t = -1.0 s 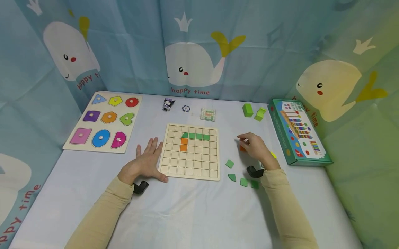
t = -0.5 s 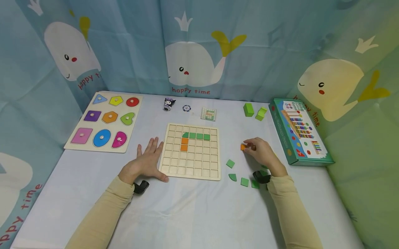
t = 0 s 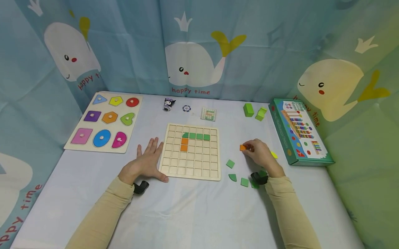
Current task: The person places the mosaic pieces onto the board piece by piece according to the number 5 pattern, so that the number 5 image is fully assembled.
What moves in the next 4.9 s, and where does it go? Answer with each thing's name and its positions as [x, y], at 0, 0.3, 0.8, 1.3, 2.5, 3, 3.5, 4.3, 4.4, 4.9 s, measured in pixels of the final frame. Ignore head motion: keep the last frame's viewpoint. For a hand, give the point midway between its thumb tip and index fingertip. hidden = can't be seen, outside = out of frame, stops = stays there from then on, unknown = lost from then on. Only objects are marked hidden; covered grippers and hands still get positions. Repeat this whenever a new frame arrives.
orange square tile: [243, 147] [241, 147] [229, 142] [211, 142] [192, 148] stops
right hand: [251, 149] [250, 148] [237, 143] [219, 143] [199, 149] [199, 149] [215, 146] [262, 143] [264, 144] [263, 148]

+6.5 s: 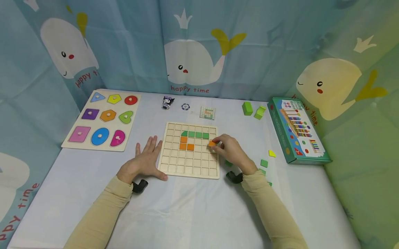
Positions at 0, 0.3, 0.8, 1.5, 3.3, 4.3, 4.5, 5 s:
orange square tile: [212, 144] [203, 146] [199, 148] stops
yellow quarter-circle tile: [272, 154] [272, 154] [272, 154] [272, 154] [271, 152] [267, 150] [264, 148] [240, 146]
right hand: [220, 145] [211, 147] [206, 148] [217, 146] [279, 154] [276, 152] [272, 149] [247, 148]

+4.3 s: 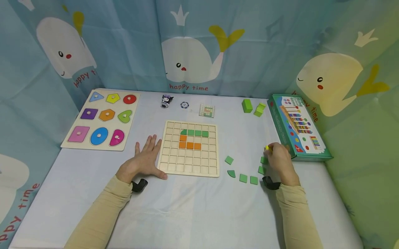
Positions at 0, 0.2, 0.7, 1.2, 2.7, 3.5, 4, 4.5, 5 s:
yellow quarter-circle tile: [267, 147] [264, 145] [240, 144] [213, 146] [205, 147] stops
green square tile: [264, 160] [264, 160] [264, 160] [264, 160] [264, 160] [264, 160] [261, 157] [233, 153] [209, 154]
right hand: [276, 149] [272, 147] [247, 146] [220, 148] [259, 148] [274, 162] [270, 158] [243, 155] [219, 155]

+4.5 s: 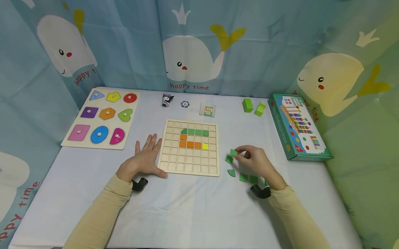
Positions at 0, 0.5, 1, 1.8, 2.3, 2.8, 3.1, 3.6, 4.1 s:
green square tile: [233, 152] [210, 153] [205, 153] stops
green square tile: [262, 170] [262, 170] [262, 170] [262, 170] [262, 170] [262, 170] [262, 169] [258, 165] [234, 160]
right hand: [243, 154] [219, 154] [214, 154] [224, 152] [262, 158] [272, 169] [270, 170] [267, 167] [243, 162]

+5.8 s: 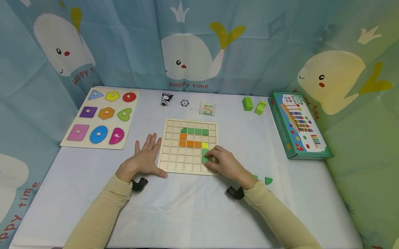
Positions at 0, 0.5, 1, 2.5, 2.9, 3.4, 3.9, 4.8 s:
green quarter-circle tile: [268, 181] [268, 181] [268, 181] [250, 169] [224, 164] [206, 166] stops
right hand: [213, 161] [232, 160] [269, 168] [257, 171] [231, 167] [212, 169] [210, 169] [246, 166]

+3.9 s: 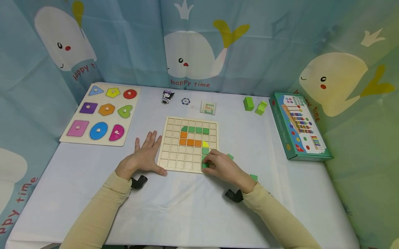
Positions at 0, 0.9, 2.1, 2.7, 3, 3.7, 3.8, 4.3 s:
green square tile: [254, 178] [254, 178] [253, 176] [238, 167] [225, 164] [198, 165] stops
right hand: [211, 168] [246, 166] [260, 177] [246, 169] [232, 165] [205, 167] stops

